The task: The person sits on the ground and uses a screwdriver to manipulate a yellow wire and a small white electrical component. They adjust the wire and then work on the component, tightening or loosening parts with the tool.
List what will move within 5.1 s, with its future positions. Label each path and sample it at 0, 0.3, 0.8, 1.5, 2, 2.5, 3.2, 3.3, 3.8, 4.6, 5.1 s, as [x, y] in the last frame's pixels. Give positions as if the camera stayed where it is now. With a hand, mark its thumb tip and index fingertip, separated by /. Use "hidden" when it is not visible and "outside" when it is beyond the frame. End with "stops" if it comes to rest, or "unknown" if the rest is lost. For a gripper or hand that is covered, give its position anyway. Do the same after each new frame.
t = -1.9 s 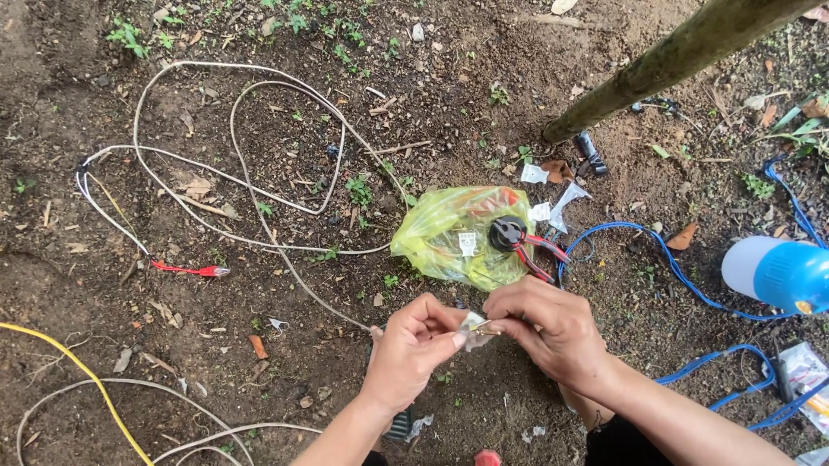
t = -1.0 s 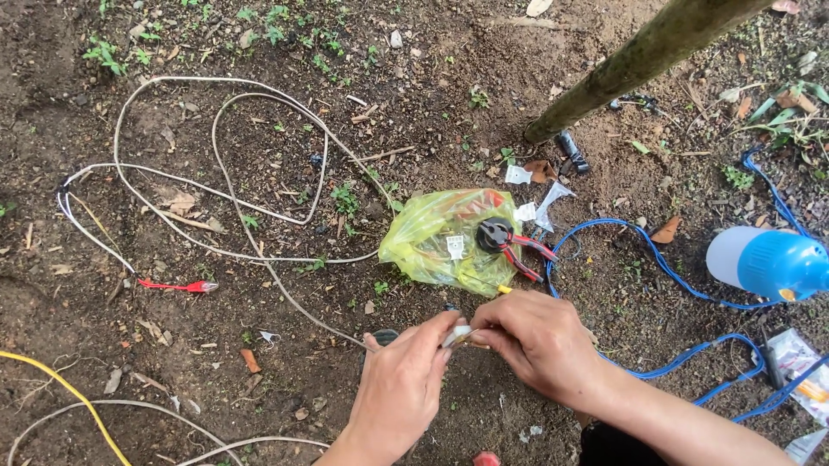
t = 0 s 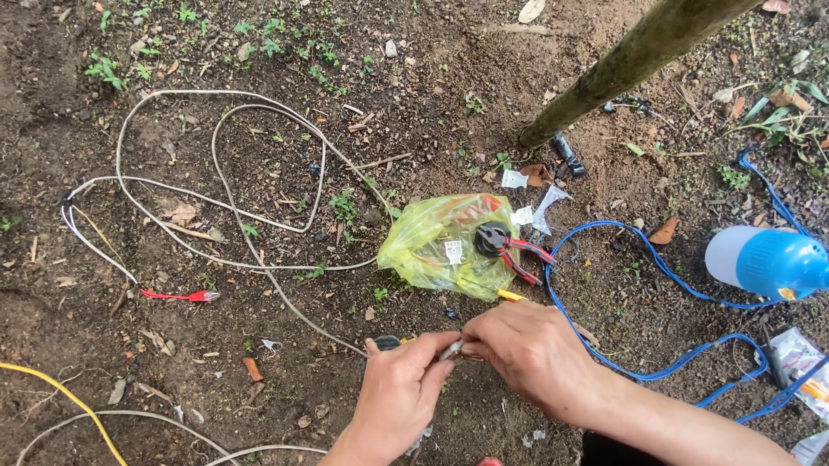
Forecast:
white two-pin plug body on a cord: [451, 349] [447, 346] [445, 334] [441, 339] [437, 338] [431, 338] [439, 338] [438, 338] [438, 346] [432, 334] [423, 324]
left hand: [447, 366]/[456, 340] [447, 355]/[452, 346] [442, 346]/[449, 335] [446, 353]/[445, 338] [440, 355]/[450, 324] [444, 356]/[449, 313] [453, 348]/[457, 327] [452, 347]/[458, 333] [449, 352]/[454, 347] [441, 337]/[448, 324] [436, 330]/[443, 311]
right hand: [469, 351]/[474, 338] [461, 346]/[458, 333] [462, 336]/[457, 322] [455, 335]/[457, 328] [447, 335]/[445, 330] [440, 334]/[435, 328] [444, 332]/[443, 326] [444, 334]/[443, 328] [442, 346]/[441, 339] [449, 322]/[441, 302] [436, 335]/[421, 332]

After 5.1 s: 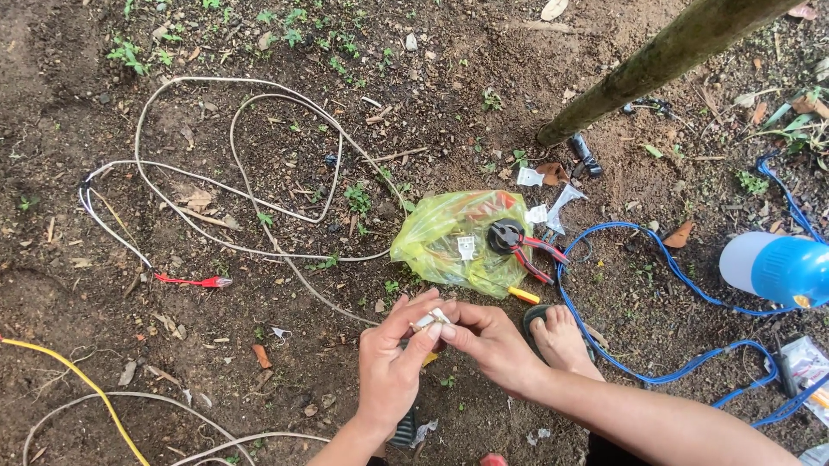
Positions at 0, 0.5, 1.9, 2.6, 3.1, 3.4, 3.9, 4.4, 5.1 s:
white two-pin plug body on a cord: [430, 321] [432, 335] [436, 340] [367, 315] [390, 311] [389, 307] [396, 308] [395, 310] [418, 303]
small white plug cover: [466, 246] [466, 246] [466, 246] [466, 246] [465, 248] [464, 250] [462, 252] [451, 267] [420, 308]
left hand: [443, 328]/[451, 309] [450, 345]/[448, 320] [449, 346]/[454, 337] [370, 315]/[371, 293] [388, 309]/[394, 294] [387, 305]/[392, 291] [391, 309]/[397, 291] [391, 309]/[398, 296] [426, 307]/[433, 292]
right hand: [442, 333]/[427, 329] [442, 343]/[432, 339] [453, 329]/[445, 323] [499, 259]/[497, 254] [472, 258]/[479, 254] [487, 256]/[492, 258] [467, 268]/[484, 241] [486, 264]/[486, 250] [440, 325]/[432, 307]

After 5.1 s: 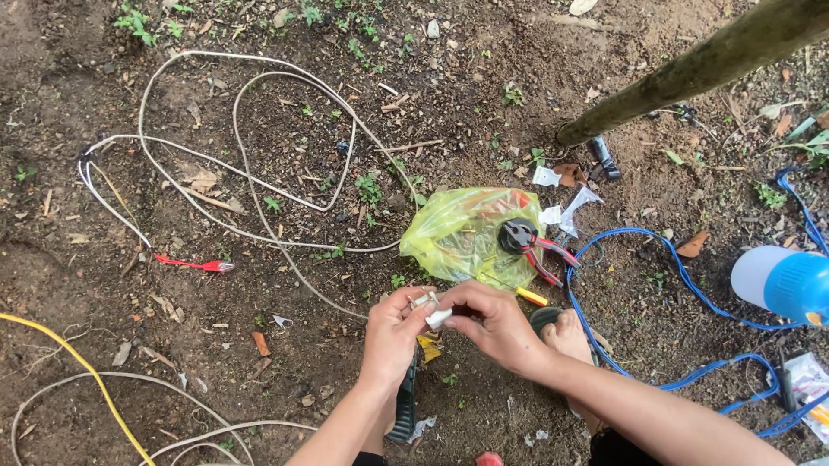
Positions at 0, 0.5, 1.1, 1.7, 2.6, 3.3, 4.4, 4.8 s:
white two-pin plug body on a cord: [424, 302] [434, 306] [438, 314] [434, 325] [381, 300] [410, 300] [419, 305] [440, 308]
small white plug cover: [438, 318] [443, 310] [442, 319] [440, 326] [383, 303] [408, 299] [410, 302] [433, 307]
left hand: [432, 306]/[439, 291] [429, 310]/[447, 290] [445, 329]/[449, 295] [442, 337]/[451, 315] [385, 304]/[397, 291] [419, 317]/[423, 291] [426, 322]/[426, 304] [446, 327]/[444, 310]
right hand: [446, 325]/[438, 307] [448, 319]/[447, 283] [451, 325]/[452, 297] [436, 345]/[429, 315] [511, 274]/[511, 268] [487, 238]/[488, 233] [464, 253]/[467, 253] [468, 307]/[465, 302]

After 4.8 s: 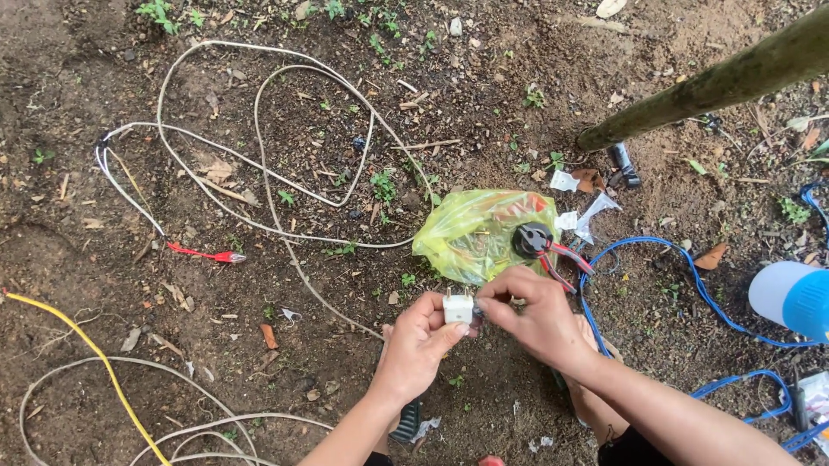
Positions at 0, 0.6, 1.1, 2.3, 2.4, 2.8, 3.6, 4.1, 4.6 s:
white two-pin plug body on a cord: [457, 308] [468, 317] [471, 312] [491, 388] [493, 393] [494, 394] [493, 397] [418, 296] [428, 293]
small white plug cover: [457, 309] [468, 318] [471, 313] [491, 388] [493, 393] [494, 394] [493, 397] [418, 297] [428, 295]
left hand: [463, 328]/[462, 310] [474, 337]/[468, 318] [475, 333]/[471, 312] [496, 377]/[483, 377] [492, 386]/[482, 387] [492, 385]/[484, 389] [488, 391]/[483, 397] [430, 309]/[425, 292] [436, 308]/[431, 293]
right hand: [486, 308]/[483, 303] [483, 316]/[475, 316] [489, 316]/[475, 313] [507, 394]/[497, 381] [514, 401]/[501, 391] [511, 402]/[503, 395] [506, 402]/[506, 399] [522, 250]/[524, 236] [495, 233]/[495, 228]

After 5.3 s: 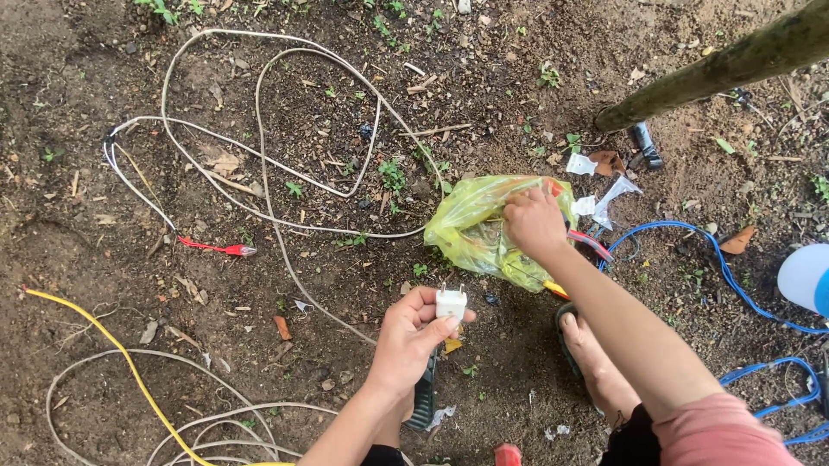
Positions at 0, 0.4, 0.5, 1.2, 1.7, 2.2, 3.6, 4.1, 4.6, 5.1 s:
white two-pin plug body on a cord: [451, 304] [468, 306] [477, 307] [493, 309] [471, 297] [466, 298] [478, 304] [472, 299] [468, 298] [462, 294]
small white plug cover: [451, 306] [468, 308] [477, 308] [493, 310] [471, 299] [466, 300] [479, 306] [473, 301] [471, 299] [465, 296]
yellow-handled screwdriver: [553, 286] hidden hidden hidden hidden [543, 292] [553, 358] [545, 344] [526, 338] [521, 331]
left hand: [453, 317]/[454, 301] [468, 328]/[470, 301] [478, 328]/[479, 303] [494, 331]/[495, 311] [475, 312]/[474, 292] [472, 311]/[471, 293] [478, 321]/[474, 304] [472, 316]/[469, 298] [468, 312]/[464, 296] [460, 302]/[453, 294]
right hand: [507, 215]/[511, 212] [517, 273]/[514, 272] [514, 310]/[510, 305] [503, 324]/[506, 321] [544, 293]/[546, 290] [538, 298]/[552, 292] [563, 396]/[549, 372] [562, 364]/[541, 338] [539, 358]/[536, 332] [540, 351]/[527, 322]

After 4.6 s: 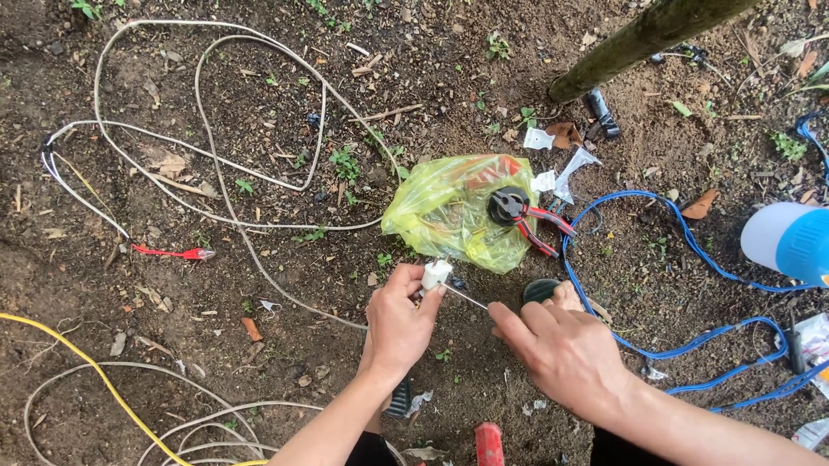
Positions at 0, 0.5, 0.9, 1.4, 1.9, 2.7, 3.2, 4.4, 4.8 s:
white two-pin plug body on a cord: [435, 274] [430, 271] [428, 273] [430, 273] [430, 269] stops
small white plug cover: [438, 276] [433, 273] [431, 274] [433, 275] [433, 271] [434, 265] [432, 262] [426, 262] [431, 267]
yellow-handled screwdriver: [487, 308] [485, 302] [486, 315] [487, 315] [491, 305] [483, 307] [490, 319] [455, 287] [452, 285]
left hand: [436, 289]/[431, 273] [428, 280]/[421, 271] [426, 279]/[420, 270] [426, 279]/[420, 272] [426, 275]/[420, 268] [426, 270]/[422, 264] [424, 268]/[420, 257] [430, 277]/[430, 260] [429, 281]/[431, 267]
right hand: [505, 327]/[500, 302] [509, 322]/[494, 294] [486, 324]/[476, 303] [487, 313]/[475, 301] [492, 314]/[481, 307] [486, 315]/[470, 279] [480, 310]/[457, 285] [489, 318]/[466, 290] [494, 320]/[465, 283]

